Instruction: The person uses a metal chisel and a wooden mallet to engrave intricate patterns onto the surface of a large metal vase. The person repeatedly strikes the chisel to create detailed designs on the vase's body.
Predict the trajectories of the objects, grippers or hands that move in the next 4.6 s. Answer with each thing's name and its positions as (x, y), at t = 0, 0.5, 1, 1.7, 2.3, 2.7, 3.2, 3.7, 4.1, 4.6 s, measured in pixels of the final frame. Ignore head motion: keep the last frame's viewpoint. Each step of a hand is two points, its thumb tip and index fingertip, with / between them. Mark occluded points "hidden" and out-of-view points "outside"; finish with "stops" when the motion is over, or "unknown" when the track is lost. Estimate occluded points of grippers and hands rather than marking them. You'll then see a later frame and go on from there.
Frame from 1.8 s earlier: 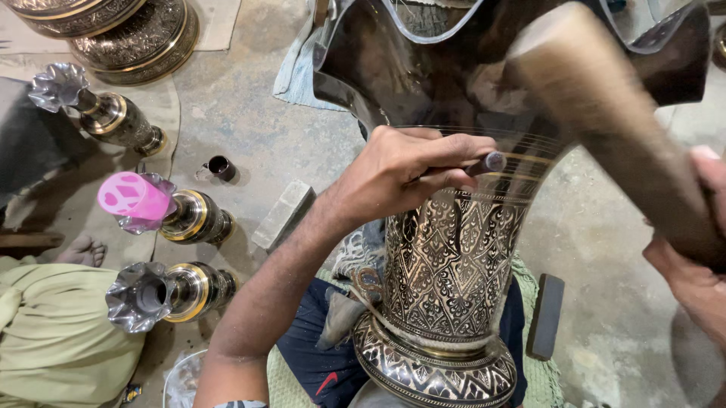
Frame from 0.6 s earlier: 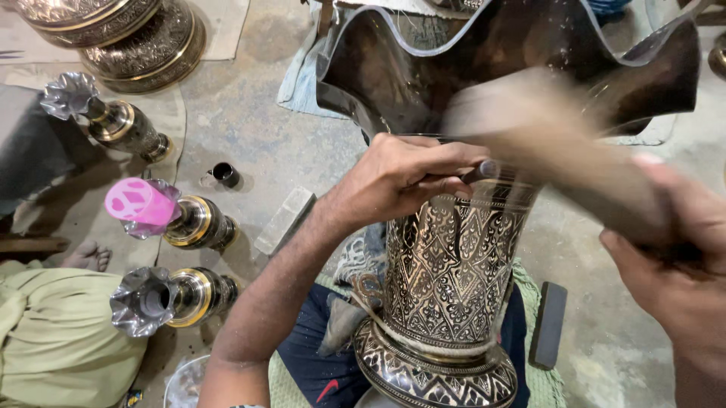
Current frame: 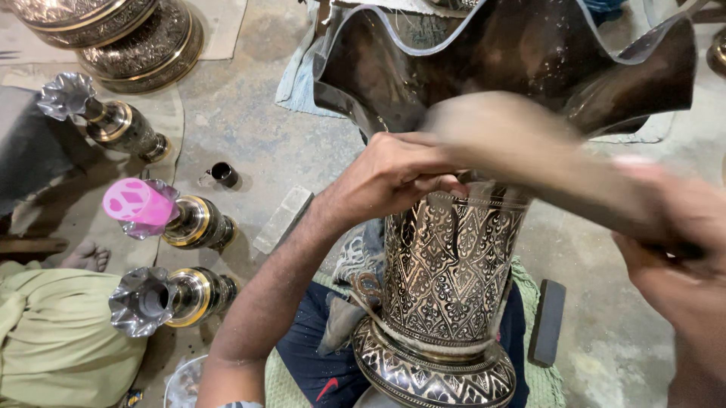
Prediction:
wooden mallet stick: (556, 172) (557, 156) (547, 157) (617, 113) (526, 156) (540, 164) (631, 111) (618, 123) (605, 126) (553, 155)
metal chisel: (477, 168) (477, 163) (476, 168) (482, 167) (483, 166) (484, 165) (486, 164) (491, 169) (492, 165) (483, 171)
left hand: (455, 188)/(468, 164) (466, 181)/(481, 146) (470, 185)/(483, 145) (468, 187)/(482, 149) (471, 181)/(480, 156) (465, 188)/(476, 171) (467, 180)/(499, 142) (477, 191)/(496, 147) (482, 187)/(498, 142) (475, 183)/(491, 152)
right hand: (619, 231)/(623, 169) (622, 223)/(635, 165) (620, 218)/(623, 198) (605, 183)/(621, 154) (611, 181)/(621, 162) (622, 189)/(627, 168) (620, 199)/(635, 173) (609, 217)/(654, 130) (614, 224)/(661, 134) (610, 230)/(631, 161)

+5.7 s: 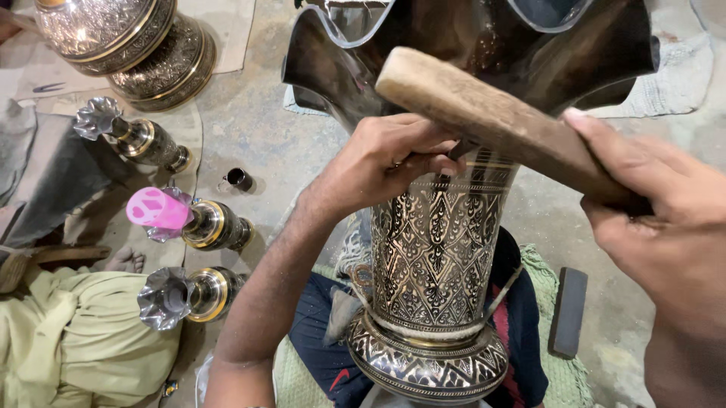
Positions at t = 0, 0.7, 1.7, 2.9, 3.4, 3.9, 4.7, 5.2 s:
wooden mallet stick: (510, 129) (519, 132) (572, 101) (614, 121) (607, 129) (645, 120) (571, 154) (620, 131)
metal chisel: (456, 151) (459, 151) (466, 151) (484, 152) (499, 155) (496, 153) (500, 155) (503, 157)
left hand: (451, 167)/(469, 118) (458, 168)/(465, 129) (453, 172)/(468, 131) (474, 177)/(491, 129) (482, 179)/(502, 132) (483, 176)/(501, 130) (478, 180)/(500, 140) (484, 177)/(507, 137)
right hand: (599, 201)/(590, 126) (582, 196)/(581, 108) (576, 179)/(606, 100) (591, 219)/(620, 184) (625, 189)/(641, 178) (612, 199)/(626, 195) (616, 200)/(628, 178) (625, 196)/(641, 192)

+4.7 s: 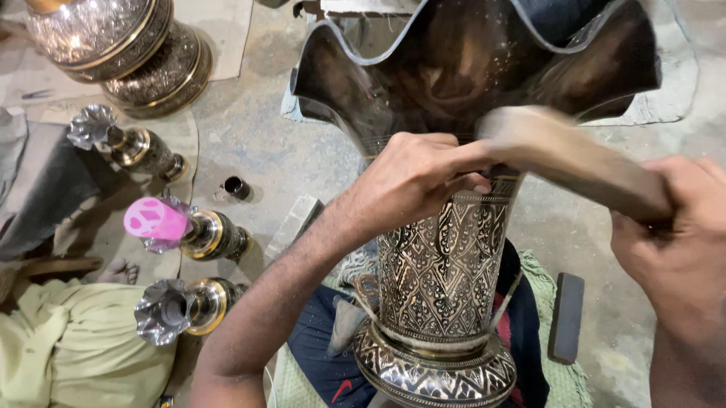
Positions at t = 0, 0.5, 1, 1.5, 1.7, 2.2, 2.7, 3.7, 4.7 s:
wooden mallet stick: (579, 162) (627, 140) (602, 167) (576, 171) (681, 181) (662, 184) (680, 202) (562, 151) (681, 131)
metal chisel: (512, 164) (514, 166) (511, 171) (489, 162) (486, 126) (511, 166) (514, 156) (508, 166) (524, 162)
left hand: (488, 188)/(511, 149) (494, 186)/(518, 146) (488, 188)/(518, 149) (485, 178)/(500, 154) (471, 156)/(489, 104) (490, 186)/(516, 138) (495, 184)/(515, 133) (488, 185)/(514, 144) (499, 183)/(529, 140)
right hand: (624, 208)/(636, 187) (631, 204)/(647, 200) (620, 198)/(642, 190) (626, 225)/(633, 201) (605, 232)/(633, 215) (601, 249)/(623, 235) (618, 209)/(629, 200) (604, 207)/(616, 171) (620, 214)/(658, 160)

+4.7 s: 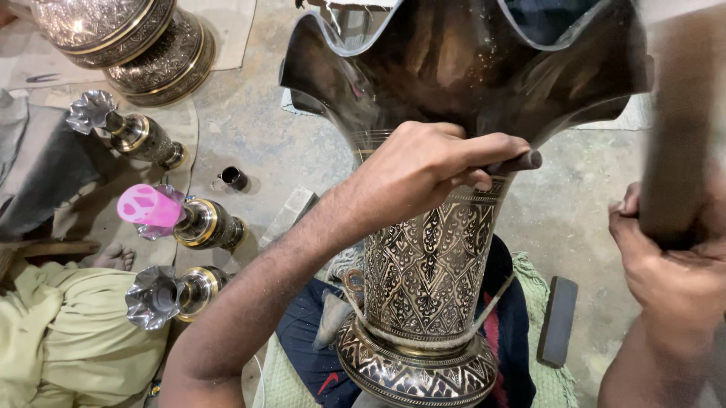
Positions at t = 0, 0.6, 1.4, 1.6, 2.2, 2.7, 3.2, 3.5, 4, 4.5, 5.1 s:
wooden mallet stick: (678, 136) (610, 142) (564, 151) (581, 143) (689, 136) (563, 150) (601, 145) (699, 155) (628, 151) (566, 162) (570, 154)
left hand: (490, 184)/(521, 141) (497, 185)/(523, 138) (493, 186)/(518, 142) (495, 188)/(518, 140) (484, 189)/(510, 147) (503, 185)/(532, 144) (502, 193)/(530, 151) (504, 187)/(531, 146) (498, 187)/(528, 149) (502, 185)/(535, 153) (505, 181)/(536, 147)
right hand: (613, 220)/(653, 165) (592, 225)/(622, 181) (601, 194)/(609, 188) (591, 196)/(597, 183) (587, 183)/(593, 178) (607, 214)/(610, 195) (595, 198)/(612, 193) (603, 210)/(612, 205) (609, 206)/(621, 187) (593, 197)/(600, 200) (609, 219)/(613, 207)

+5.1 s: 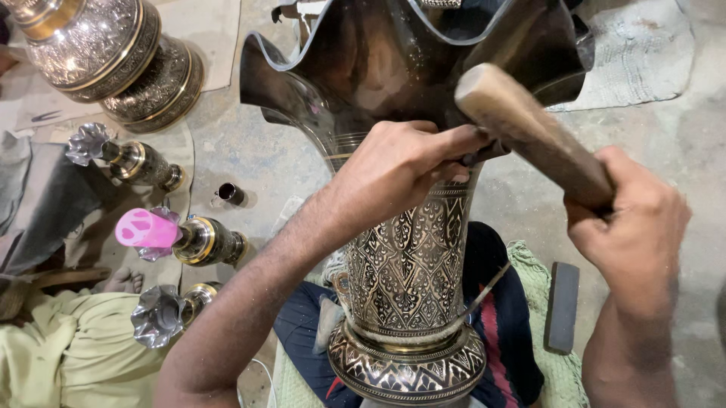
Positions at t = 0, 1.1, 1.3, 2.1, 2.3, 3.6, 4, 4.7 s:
metal chisel: (485, 152) (283, 133) (310, 131) (173, 134) (182, 151) (243, 266) (306, 380) (285, 224)
large engraved metal vase with wavy rim: (407, 194) (407, 194) (415, 195) (413, 213) (396, 184) (423, 176) stops
left hand: (468, 169)/(492, 132) (251, 116)/(274, 117) (266, 108)/(297, 111) (130, 137)/(190, 141) (126, 85)/(190, 85) (294, 268)/(261, 272) (320, 372)/(309, 374) (298, 230)/(299, 208)
right hand: (582, 197)/(584, 184) (542, 288)/(548, 292) (603, 159)/(636, 123) outside (521, 29)/(511, 15) (440, 277)/(440, 257) (354, 352)/(366, 328) (553, 297)/(556, 280)

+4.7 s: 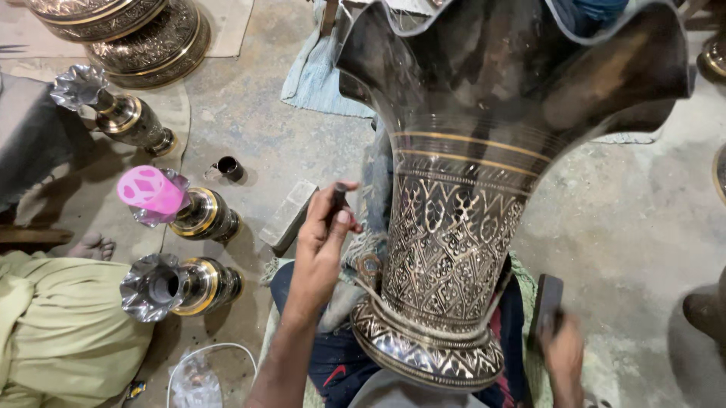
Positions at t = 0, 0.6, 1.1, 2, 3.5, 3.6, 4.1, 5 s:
wooden mallet stick: hidden (557, 321) (663, 179) (477, 137) (476, 133) (498, 137) (545, 334) (536, 323)
metal chisel: (336, 206) (375, 159) (423, 158) (431, 166) (424, 158) (385, 179) (286, 234) (299, 233)
left hand: (349, 214)/(352, 192) (386, 180)/(380, 142) (435, 175)/(428, 138) (437, 176)/(439, 157) (435, 171)/(436, 159) (403, 159)/(397, 143) (298, 230)/(289, 220) (310, 232)/(303, 221)
right hand: (542, 302)/(543, 288) (547, 325)/(539, 330) (656, 215)/(653, 196) (575, 133)/(550, 111) (589, 138)/(570, 109) (600, 160)/(588, 123) (518, 323)/(522, 329) (529, 304)/(544, 315)

